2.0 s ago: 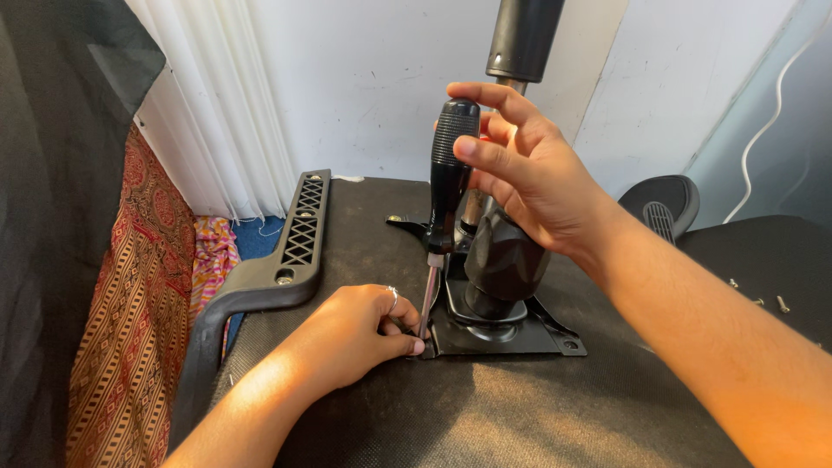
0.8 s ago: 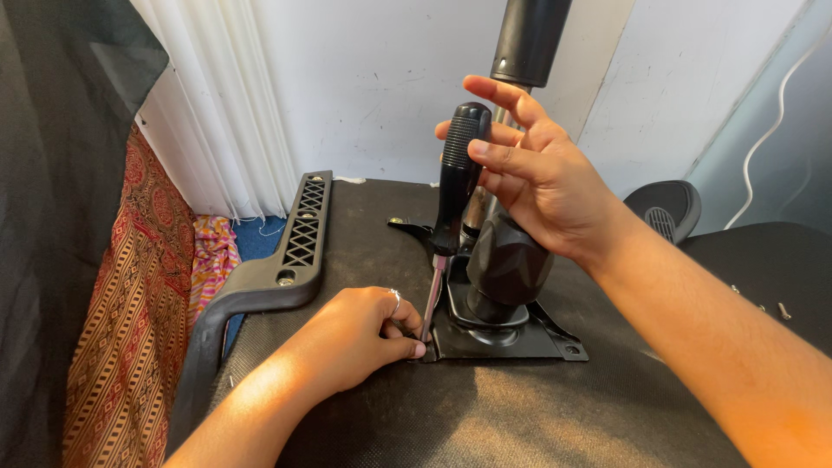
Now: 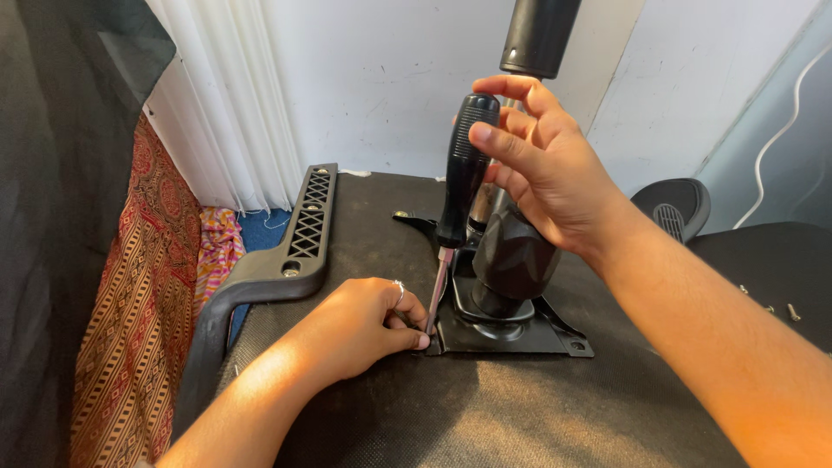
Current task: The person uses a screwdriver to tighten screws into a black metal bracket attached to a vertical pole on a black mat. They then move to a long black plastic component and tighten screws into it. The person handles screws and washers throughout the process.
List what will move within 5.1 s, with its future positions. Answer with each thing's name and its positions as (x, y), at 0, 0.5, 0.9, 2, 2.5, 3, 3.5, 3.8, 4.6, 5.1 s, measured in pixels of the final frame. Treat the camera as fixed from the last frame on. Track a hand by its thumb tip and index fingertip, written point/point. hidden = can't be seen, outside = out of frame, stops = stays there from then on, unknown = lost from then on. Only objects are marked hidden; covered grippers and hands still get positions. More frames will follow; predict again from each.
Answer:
right hand: (478, 135)/(479, 88) (486, 128)/(476, 92) (474, 143)/(477, 90) (470, 143)/(473, 91) (481, 139)/(470, 89) (478, 145)/(470, 83) (473, 139)/(479, 91) (471, 143)/(470, 87) (460, 148)/(467, 89) (464, 145)/(470, 93)

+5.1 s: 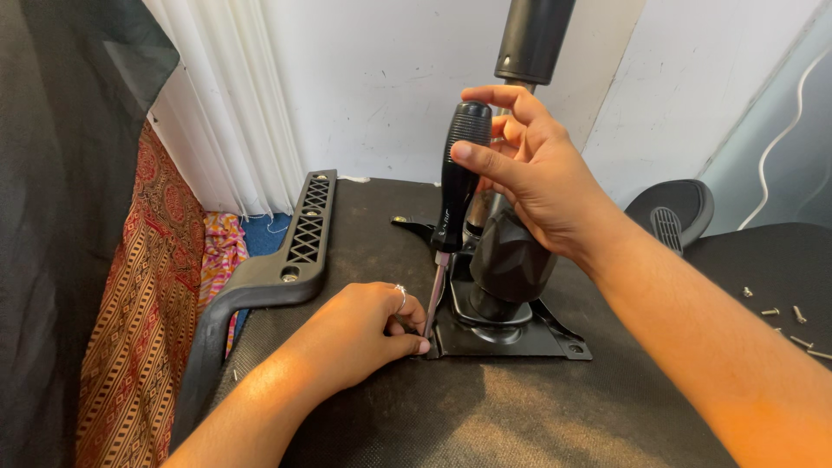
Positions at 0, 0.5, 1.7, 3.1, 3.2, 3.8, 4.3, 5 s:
left hand: (425, 350)/(417, 336) (425, 349)/(415, 337) (422, 350)/(414, 339) (411, 350)/(421, 327) (405, 345)/(421, 326) (409, 336)/(422, 328) stops
right hand: (461, 150)/(466, 98) (472, 145)/(460, 90) (476, 153)/(462, 91) (470, 141)/(459, 93) (468, 140)/(458, 95) (465, 150)/(466, 97) (481, 147)/(467, 93) (475, 155)/(458, 96)

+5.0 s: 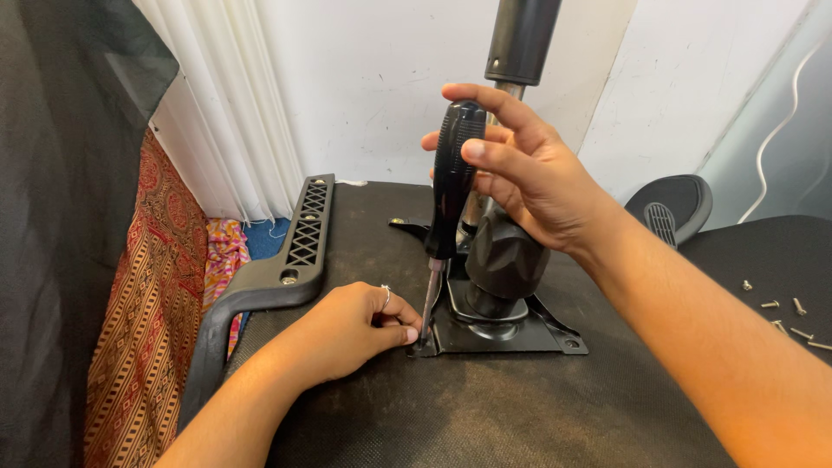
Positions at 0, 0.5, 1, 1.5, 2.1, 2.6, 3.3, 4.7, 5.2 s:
right hand: (466, 155)/(449, 97) (477, 143)/(459, 95) (478, 140)/(458, 89) (471, 140)/(456, 93) (463, 154)/(458, 96) (461, 148)/(462, 98) (462, 145)/(465, 98) (476, 135)/(470, 107) (469, 143)/(467, 104)

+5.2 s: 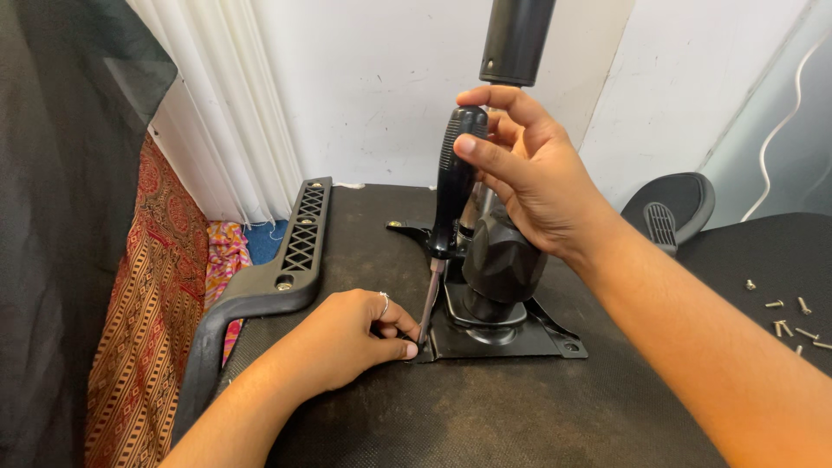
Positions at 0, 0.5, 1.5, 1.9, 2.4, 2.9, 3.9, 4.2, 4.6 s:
right hand: (464, 145)/(463, 105) (474, 133)/(462, 99) (462, 148)/(451, 97) (457, 150)/(455, 103) (455, 146)/(452, 102) (467, 134)/(457, 99) (452, 157)/(454, 99) (458, 153)/(448, 99) (459, 149)/(451, 97)

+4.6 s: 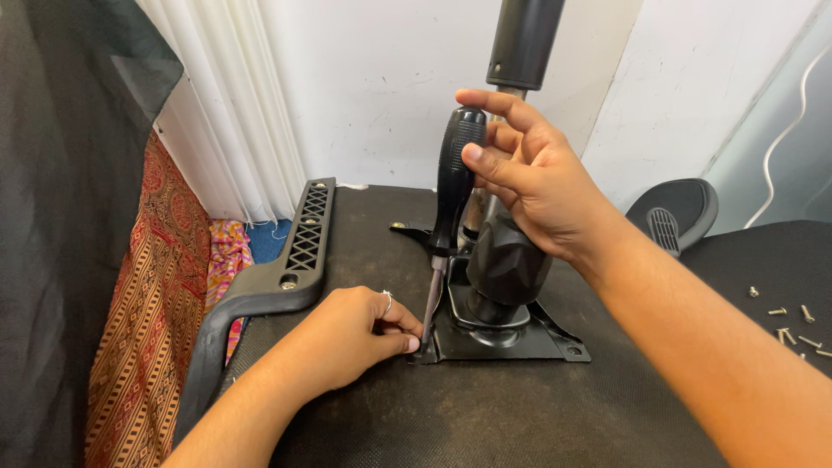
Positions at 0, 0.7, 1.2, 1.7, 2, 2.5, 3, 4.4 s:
black-handled screwdriver: (449, 213) (444, 212) (449, 213) (455, 213) (448, 211) (451, 213) (451, 215) (413, 194)
left hand: (414, 344)/(419, 336) (415, 345)/(417, 336) (415, 345)/(418, 337) (415, 346)/(418, 335) (414, 347)/(417, 336) (415, 347)/(417, 339) (417, 349)/(418, 341) (413, 332)/(405, 321)
right hand: (466, 151)/(459, 99) (460, 166)/(453, 98) (464, 155)/(456, 99) (464, 149)/(468, 102) (473, 142)/(465, 100) (479, 143)/(470, 99) (454, 162)/(460, 109) (408, 148)/(402, 88)

